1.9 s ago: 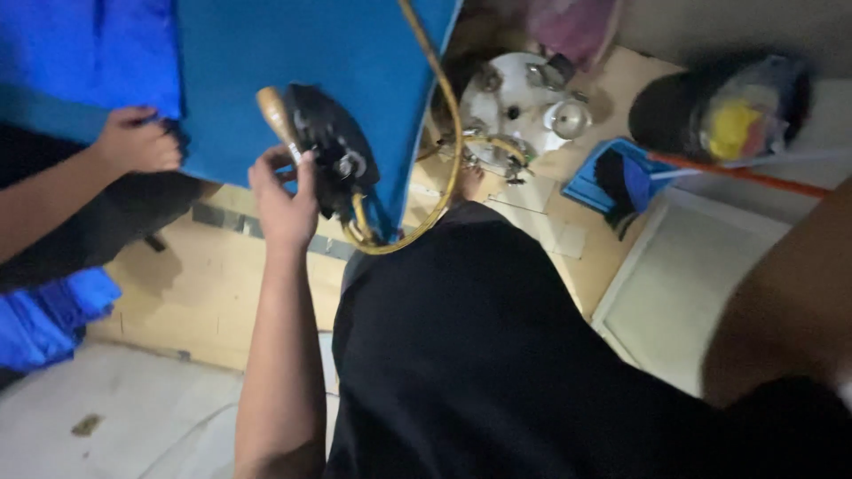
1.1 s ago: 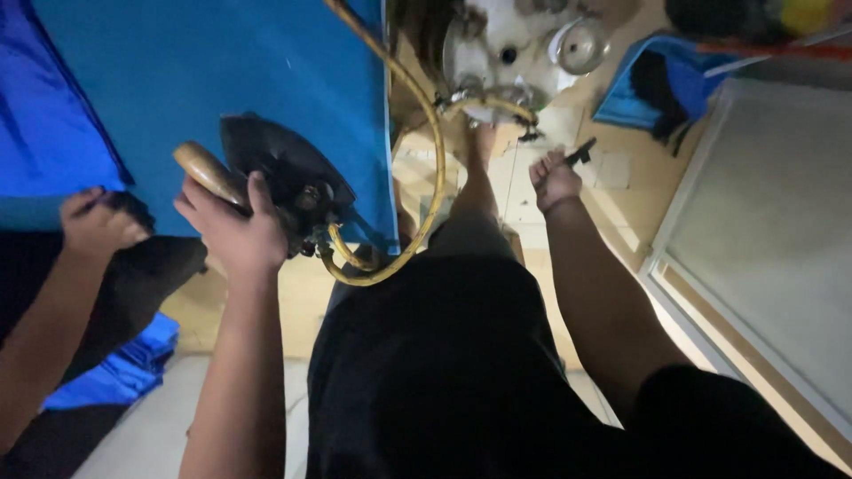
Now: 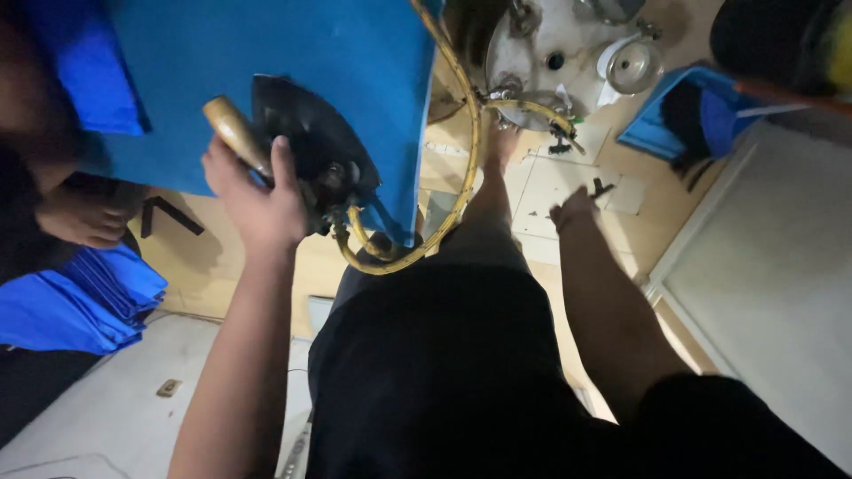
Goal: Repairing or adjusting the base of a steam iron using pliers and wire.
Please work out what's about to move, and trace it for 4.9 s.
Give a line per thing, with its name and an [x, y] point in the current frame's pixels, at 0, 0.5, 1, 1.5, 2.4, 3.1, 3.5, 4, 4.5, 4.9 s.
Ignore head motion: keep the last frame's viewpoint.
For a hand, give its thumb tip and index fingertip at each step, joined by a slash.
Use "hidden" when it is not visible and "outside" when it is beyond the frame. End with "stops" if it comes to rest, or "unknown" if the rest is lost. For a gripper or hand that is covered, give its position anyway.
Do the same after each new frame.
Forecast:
black steam iron with wooden handle: [306, 153] [278, 163] [237, 174] [232, 170] [217, 171] [233, 150] [242, 154] [251, 152] [246, 155] [242, 152]
pliers with grey handles: [592, 194] [491, 210] [319, 204] [318, 206] [328, 176] [326, 189] [331, 206] [324, 217] [337, 196] [358, 201]
left hand: [285, 146]/[225, 127] [249, 137]/[211, 125] [185, 152]/[178, 131] [191, 153]/[186, 135] [177, 153]/[167, 134] [249, 155]/[205, 134] [247, 151]/[221, 149] [255, 151]/[226, 153] [248, 153]/[217, 147] [248, 155]/[220, 152]
right hand: [588, 187]/[566, 199] [489, 224]/[475, 217] [353, 215]/[337, 232] [348, 221]/[336, 235] [348, 166]/[343, 180] [355, 200]/[345, 221] [363, 219]/[346, 232] [345, 239]/[326, 243] [357, 213]/[350, 223] [380, 220]/[396, 229]

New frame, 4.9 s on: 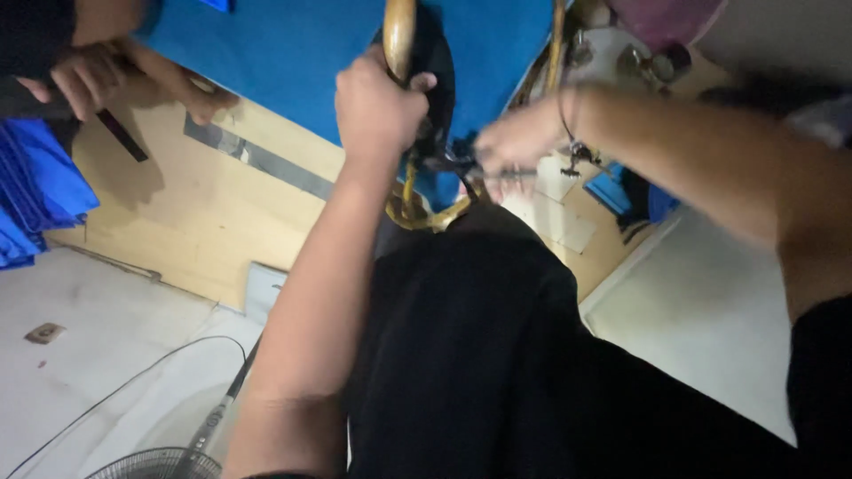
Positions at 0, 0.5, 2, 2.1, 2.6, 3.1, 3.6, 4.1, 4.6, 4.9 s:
black steam iron with wooden handle: [421, 75] [418, 77] [425, 78] [427, 70] [424, 68] [431, 76] [433, 75] [432, 79] stops
pliers with grey handles: [469, 160] [452, 171] [458, 161] [462, 148] [456, 153] [468, 145] [454, 173] [455, 169] [455, 178] [449, 174]
left hand: [428, 79]/[395, 66] [431, 69]/[395, 58] [438, 72]/[401, 81] [438, 74]/[402, 81] [439, 73]/[401, 79] [447, 81]/[409, 84] [448, 84]/[408, 86] [448, 85]/[412, 79] stops
right hand: [490, 181]/[490, 195] [474, 199]/[444, 204] [451, 175]/[455, 187] [455, 171]/[461, 181] [450, 174]/[455, 189] [456, 150]/[481, 171] [460, 181]/[438, 202] [452, 156]/[441, 194] [462, 179]/[464, 204] [454, 163]/[436, 192]

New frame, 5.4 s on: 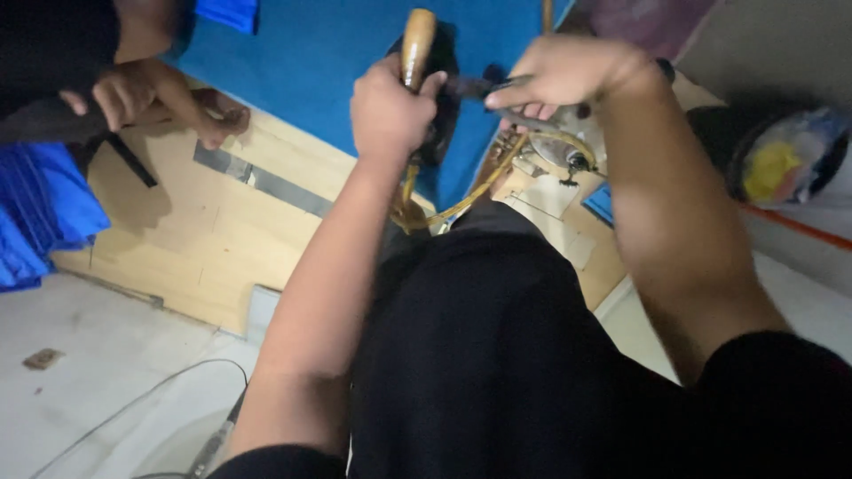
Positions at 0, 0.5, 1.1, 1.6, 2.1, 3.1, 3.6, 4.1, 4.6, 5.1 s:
black steam iron with wooden handle: [426, 88] [399, 87] [398, 85] [398, 83] [397, 81] [401, 91] [394, 93] [392, 93] [394, 93] [403, 94]
pliers with grey handles: [495, 96] [435, 31] stops
black plastic valve lever: hidden hidden hidden hidden hidden [446, 85] [440, 89] [442, 75] [444, 63] [495, 72]
left hand: [442, 79]/[413, 75] [402, 52]/[389, 73] [405, 56]/[395, 78] [409, 58]/[397, 77] [404, 58]/[397, 74] [396, 158]/[400, 142] [402, 158]/[396, 142] [398, 157]/[391, 139] [403, 158]/[392, 140] [378, 116]/[382, 97]
right hand: [489, 115]/[513, 124] [434, 110]/[437, 101] [440, 128]/[432, 119] [430, 134]/[427, 124] [430, 138]/[430, 119] [461, 83]/[460, 71] [444, 102]/[443, 83] [433, 103]/[412, 81] [448, 85]/[439, 71] [497, 66]/[498, 55]

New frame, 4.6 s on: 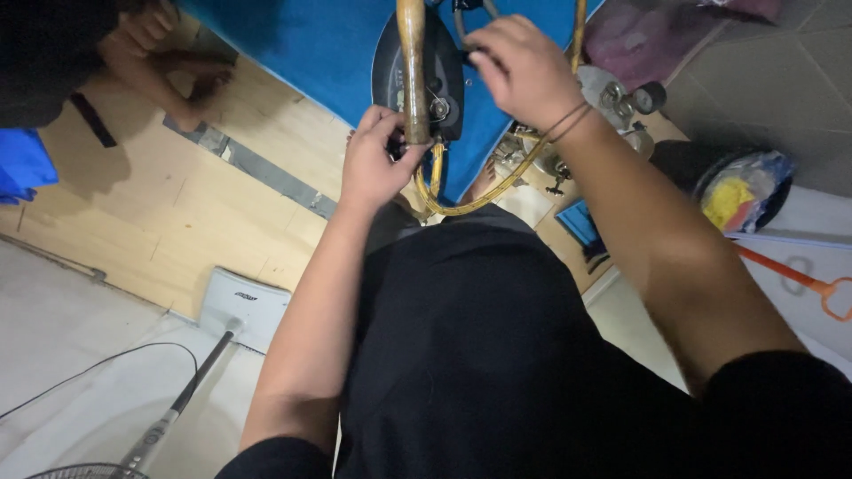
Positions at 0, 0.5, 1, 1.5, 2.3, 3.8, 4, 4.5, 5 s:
black plastic valve lever: [471, 51] [512, 70] [508, 46] [510, 59] [510, 59] [510, 59] [510, 59] hidden hidden
left hand: [418, 144]/[409, 123] [398, 97]/[405, 77] [413, 80]/[422, 66] [396, 130]/[415, 107] [424, 131]/[412, 109] [418, 137]/[407, 113] [418, 136]/[409, 112] [427, 137]/[413, 115] [426, 129]/[406, 110]
right hand: [473, 73]/[466, 58] [517, 64]/[518, 52] [515, 46]/[526, 31] [446, 87]/[447, 68] [447, 102]/[446, 92] [444, 111]/[442, 97] [444, 106]/[447, 90] [478, 73]/[467, 67] [427, 87]/[435, 89]

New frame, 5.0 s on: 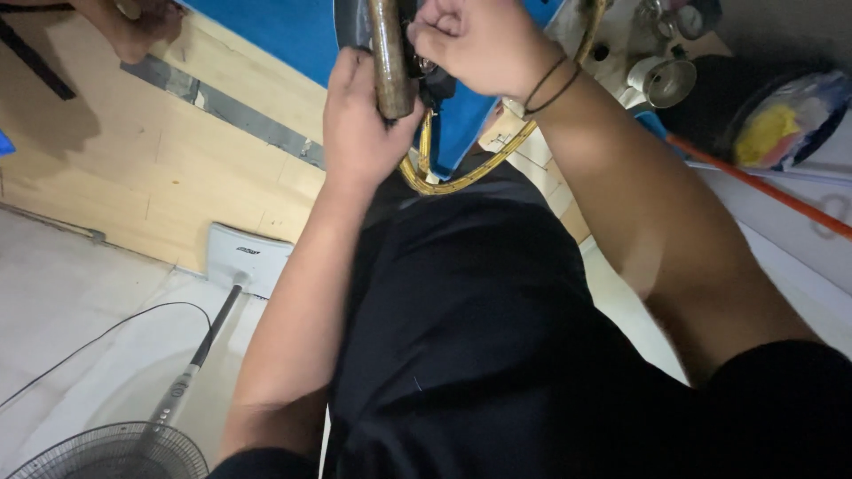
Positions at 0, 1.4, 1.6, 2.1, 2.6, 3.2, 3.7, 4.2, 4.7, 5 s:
black steam iron with wooden handle: [393, 40] [399, 36] [398, 34] [399, 34] [401, 39] [404, 34] [404, 32] [411, 42] stops
thin metal wire: hidden [432, 40] [428, 40] [428, 40] [433, 46] [433, 47] [433, 51] [433, 35] [439, 47] [443, 53]
left hand: [417, 97]/[391, 73] [362, 67]/[396, 79] [363, 72]/[391, 74] [368, 75]/[392, 81] [378, 93]/[396, 81] [402, 93]/[400, 69] [415, 91]/[406, 76] [400, 98]/[401, 80] stops
right hand: [417, 41]/[427, 43] [436, 22]/[439, 32] [431, 26]/[433, 32] [433, 22]/[436, 24] [438, 35]/[444, 28] [439, 39]/[441, 35] [436, 38]/[440, 32] [520, 38]/[494, 37] [501, 51]/[477, 33] [499, 65]/[482, 57]

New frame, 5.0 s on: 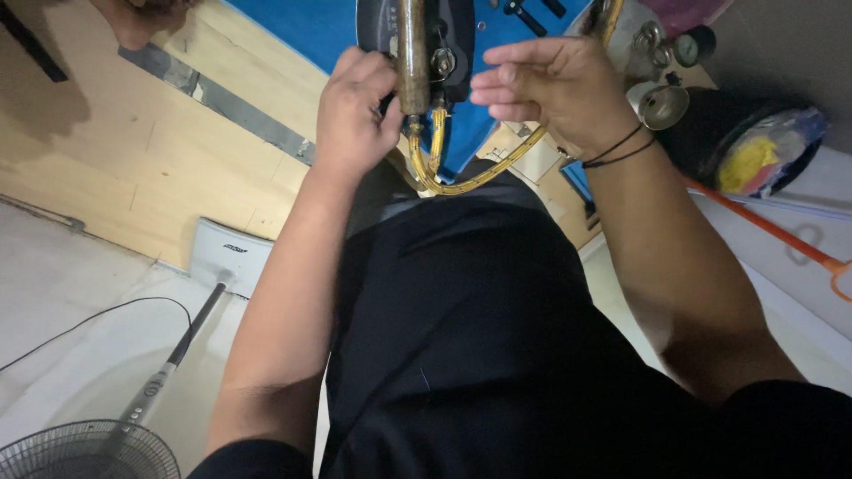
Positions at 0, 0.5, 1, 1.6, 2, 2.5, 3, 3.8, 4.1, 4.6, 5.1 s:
thin metal wire: [446, 56] [451, 67] hidden hidden hidden [434, 56] [428, 53] [433, 47] [432, 53] hidden hidden
left hand: [398, 101]/[399, 85] [399, 100]/[400, 86] [406, 102]/[401, 80] [429, 78]/[406, 75] [435, 77]/[409, 74] [438, 80]/[407, 72] [419, 87]/[400, 65] [394, 86]/[403, 70] [415, 97]/[410, 77] [416, 100]/[411, 84] [390, 72]/[403, 87]
right hand: [501, 70]/[484, 61] [465, 70]/[464, 66] [446, 10]/[474, 29] [437, 32]/[463, 47] [440, 33]/[447, 35] [441, 54]/[445, 46] [438, 45]/[441, 36] [438, 43]/[442, 32] [437, 49]/[440, 41] [519, 61]/[502, 49] [467, 67]/[460, 59]

